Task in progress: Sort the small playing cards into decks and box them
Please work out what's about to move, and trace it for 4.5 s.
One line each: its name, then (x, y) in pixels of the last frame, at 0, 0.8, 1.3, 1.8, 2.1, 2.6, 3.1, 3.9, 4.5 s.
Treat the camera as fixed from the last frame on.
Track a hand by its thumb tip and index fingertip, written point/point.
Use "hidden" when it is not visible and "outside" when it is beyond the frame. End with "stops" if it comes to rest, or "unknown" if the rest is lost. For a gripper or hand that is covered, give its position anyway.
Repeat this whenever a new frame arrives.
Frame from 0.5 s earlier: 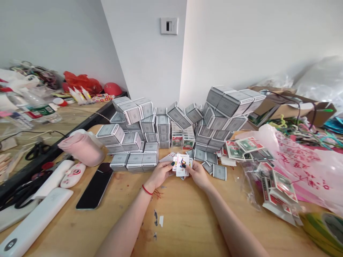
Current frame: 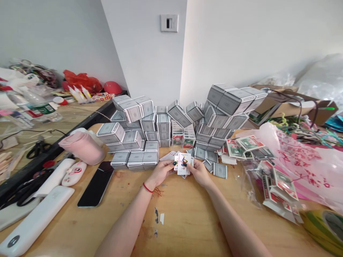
left hand: (177, 164)/(181, 163) (180, 167)/(176, 168) (178, 163)/(175, 169) (175, 162)/(174, 170) (171, 161)/(172, 167) stops
right hand: (186, 164)/(185, 165) (184, 167)/(184, 167) (182, 167)/(182, 167) (179, 168)/(181, 170) (183, 166)/(179, 169) (184, 168)/(184, 173) (184, 170)/(181, 166) (187, 168)/(183, 167) (186, 165)/(181, 165)

